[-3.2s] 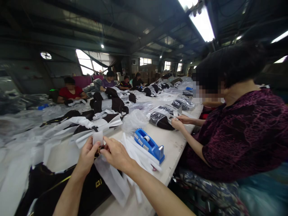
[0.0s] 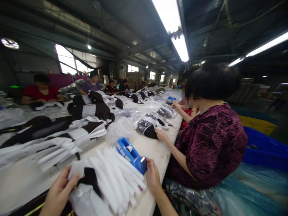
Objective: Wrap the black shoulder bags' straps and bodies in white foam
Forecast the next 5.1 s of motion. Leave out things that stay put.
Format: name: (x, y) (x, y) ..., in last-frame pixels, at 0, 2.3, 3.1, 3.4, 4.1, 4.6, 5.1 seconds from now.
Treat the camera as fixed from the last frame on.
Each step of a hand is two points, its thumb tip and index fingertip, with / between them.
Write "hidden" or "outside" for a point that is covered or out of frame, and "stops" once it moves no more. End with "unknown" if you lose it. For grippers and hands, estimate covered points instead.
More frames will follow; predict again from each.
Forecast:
black shoulder bag with gold zipper: hidden outside outside outside outside (30, 211) (44, 199)
right hand: (154, 158)/(146, 158) (146, 129)/(144, 126) (80, 169)/(85, 148) (80, 170)/(82, 154) (162, 124)/(159, 123) (158, 126)/(158, 125) (154, 119)/(155, 116)

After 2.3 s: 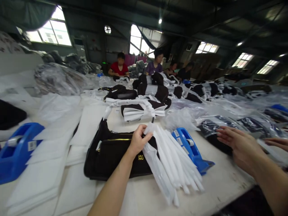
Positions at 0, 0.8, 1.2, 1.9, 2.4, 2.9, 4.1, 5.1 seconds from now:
black shoulder bag with gold zipper: (119, 156) (117, 155) (117, 155) (120, 144) (125, 138) (131, 136) (120, 151) (117, 153)
left hand: (152, 133)/(149, 130) (149, 132)/(150, 127) (150, 130)/(150, 126) (150, 130)/(147, 121) (148, 129)/(146, 121) (149, 129)/(147, 119) (150, 132)/(148, 122) (151, 133)/(151, 125)
right hand: (225, 130)/(223, 126) (151, 131)/(155, 117) (150, 132)/(153, 121) (260, 136)/(253, 133) (247, 136)/(246, 135) (252, 124)/(253, 121) (220, 133)/(219, 129) (154, 131)/(153, 124)

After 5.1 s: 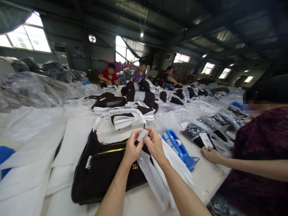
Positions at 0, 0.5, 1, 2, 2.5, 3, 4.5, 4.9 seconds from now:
black shoulder bag with gold zipper: (108, 168) (109, 169) (108, 169) (108, 158) (118, 148) (121, 147) hidden (108, 171)
pink thread snips: hidden hidden hidden hidden hidden hidden (195, 188) (193, 175)
left hand: (142, 140)/(141, 132) (145, 143)/(146, 136) (144, 142)/(141, 134) (141, 141)/(139, 132) (143, 139)/(138, 133) (141, 140)/(135, 134) unknown
right hand: (144, 138)/(143, 131) (150, 132)/(149, 126) (144, 133)/(145, 126) (208, 127)/(206, 127) (223, 151)/(218, 150) (219, 158)/(213, 156) (204, 199)/(197, 194) (186, 179)/(186, 183)

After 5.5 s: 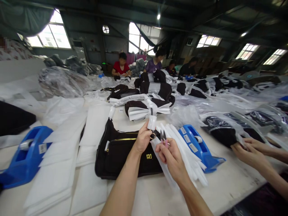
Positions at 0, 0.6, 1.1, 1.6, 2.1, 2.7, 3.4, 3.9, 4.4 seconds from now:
white foam strap sleeve: (152, 122) (155, 126) (156, 126) (154, 126) (156, 125) (156, 126) (157, 127) (158, 128) (158, 129)
pink thread snips: (164, 140) (160, 142) (161, 142) (162, 138) (161, 134) (162, 133) (163, 134) (164, 133) (166, 134)
left hand: (153, 130)/(154, 122) (154, 126)/(156, 126) (156, 127)/(156, 127) (157, 127)/(155, 126) (159, 129)/(156, 127) (160, 130)/(157, 128) (159, 130)/(157, 128) (160, 130)/(158, 129) (160, 131)/(159, 130)
right hand: (162, 143)/(165, 146) (156, 144)/(160, 147) (158, 145)/(161, 147) (159, 141)/(160, 142) (160, 137)/(157, 142) (163, 135)/(159, 142) (163, 137)/(159, 142) (164, 137)/(160, 139) (166, 138)/(162, 141)

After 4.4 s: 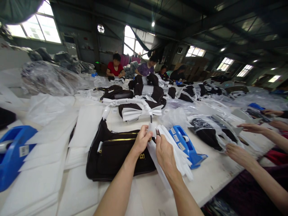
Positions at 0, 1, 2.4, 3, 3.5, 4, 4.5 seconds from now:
white foam strap sleeve: (152, 128) (153, 129) (153, 124) (149, 109) (149, 109) (145, 111) (146, 117)
pink thread snips: (158, 134) (158, 132) (206, 157) hidden hidden (209, 162) (209, 162)
left hand: (153, 131)/(152, 130) (155, 133)/(153, 131) (149, 128)/(152, 132) (149, 129)/(152, 126) (152, 133)/(152, 127) (149, 129)/(148, 125) (151, 130)/(148, 124)
right hand: (158, 137)/(155, 141) (158, 135)/(156, 140) (207, 148)/(204, 144) (175, 123)/(173, 121) (164, 112)/(158, 115) (148, 116)/(146, 116) (153, 119)/(148, 122)

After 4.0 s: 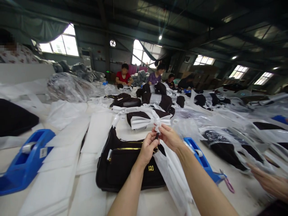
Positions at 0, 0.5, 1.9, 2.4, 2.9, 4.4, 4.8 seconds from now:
black shoulder bag with gold zipper: (128, 165) (128, 166) (129, 164) (129, 165) (130, 164) (140, 165) (140, 165)
white foam strap sleeve: (157, 122) (157, 128) (158, 124) (159, 121) (159, 128) (160, 122) (159, 121)
left hand: (159, 140)/(158, 135) (161, 140)/(157, 134) (158, 139)/(162, 141) (157, 139)/(160, 137) (159, 143)/(161, 140) (154, 100)/(158, 103) (154, 99)/(157, 100)
right hand: (158, 126)/(155, 126) (163, 129)/(157, 132) (156, 109)/(159, 113) (156, 108)/(159, 110) (157, 130)/(154, 127) (154, 126)/(152, 126) (153, 137)/(150, 138)

